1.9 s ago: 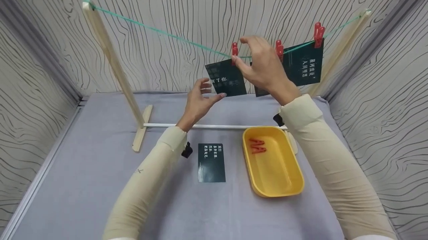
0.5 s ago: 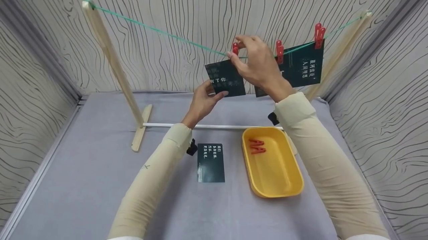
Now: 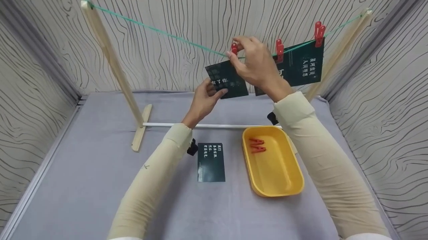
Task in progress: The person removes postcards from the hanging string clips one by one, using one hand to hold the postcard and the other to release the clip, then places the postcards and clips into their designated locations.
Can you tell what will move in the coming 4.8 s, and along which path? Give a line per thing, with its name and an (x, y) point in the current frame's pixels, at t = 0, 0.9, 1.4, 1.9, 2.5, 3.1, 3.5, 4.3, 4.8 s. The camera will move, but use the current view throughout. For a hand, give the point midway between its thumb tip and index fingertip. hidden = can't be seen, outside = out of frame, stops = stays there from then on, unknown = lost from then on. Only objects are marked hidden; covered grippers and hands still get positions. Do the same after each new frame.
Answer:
red plastic clip: (234, 51) (237, 51) (236, 52) (235, 55) (238, 55) (239, 49) (241, 44) (244, 41) (245, 45)
right hand: (234, 53) (237, 49) (237, 51) (234, 52) (237, 51) (240, 45) (243, 40) (246, 37) (247, 41)

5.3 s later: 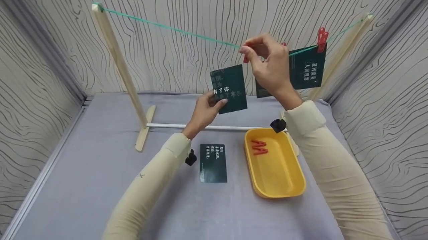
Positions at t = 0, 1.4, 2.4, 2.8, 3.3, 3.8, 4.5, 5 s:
dark green postcard reading 有了你: (229, 89) (227, 93) (220, 105) (221, 106) (222, 111) (223, 113) (220, 118) (218, 123)
red plastic clip: (247, 56) (246, 74) (251, 89) (252, 93) (251, 104) (251, 110) (249, 118) (252, 125)
left hand: (231, 102) (230, 105) (223, 117) (224, 118) (224, 122) (226, 125) (223, 129) (221, 134)
right hand: (248, 53) (244, 80) (250, 96) (250, 100) (250, 110) (250, 118) (248, 126) (250, 134)

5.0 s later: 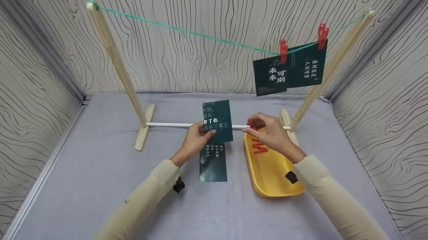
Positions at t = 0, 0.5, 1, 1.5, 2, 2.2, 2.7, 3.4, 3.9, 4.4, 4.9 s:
dark green postcard reading 有了你: (217, 122) (217, 128) (216, 137) (215, 142) (214, 147) (214, 148) (213, 150) (213, 156) (212, 157) (212, 159) (211, 161)
red plastic clip: (252, 124) (255, 130) (257, 135) (255, 139) (257, 144) (258, 145) (260, 146) (261, 151) (259, 153) stops
left hand: (220, 133) (220, 138) (219, 146) (218, 151) (217, 155) (217, 157) (216, 159) (214, 162) (212, 162) (211, 162) (208, 165)
right hand: (250, 133) (254, 139) (255, 143) (253, 148) (255, 156) (255, 156) (256, 157) (259, 160) (259, 161) (260, 164) (263, 168)

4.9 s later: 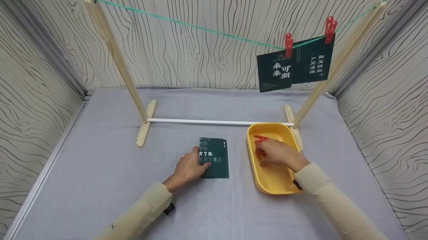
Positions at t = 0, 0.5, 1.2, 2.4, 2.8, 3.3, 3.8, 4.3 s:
left hand: (209, 162) (210, 162) (210, 162) (212, 162) (212, 160) (216, 152) (217, 140) (219, 137)
right hand: (265, 165) (266, 164) (264, 162) (264, 160) (264, 157) (269, 149) (270, 136) (271, 123)

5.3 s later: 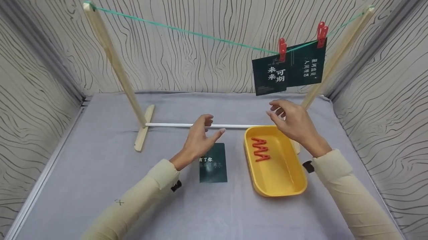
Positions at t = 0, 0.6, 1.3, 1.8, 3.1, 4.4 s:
left hand: (224, 130) (230, 124) (237, 118) (239, 112) (246, 103) (250, 96)
right hand: (273, 115) (277, 110) (278, 106) (280, 100) (282, 92) (288, 75)

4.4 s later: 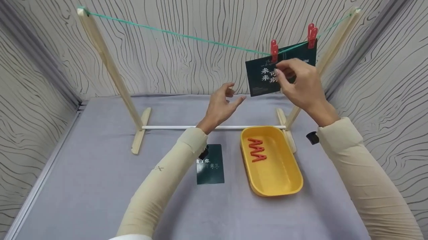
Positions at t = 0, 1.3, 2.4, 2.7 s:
left hand: (245, 97) (257, 94) (258, 89) (260, 88)
right hand: (281, 76) (282, 56) (277, 46) (275, 49)

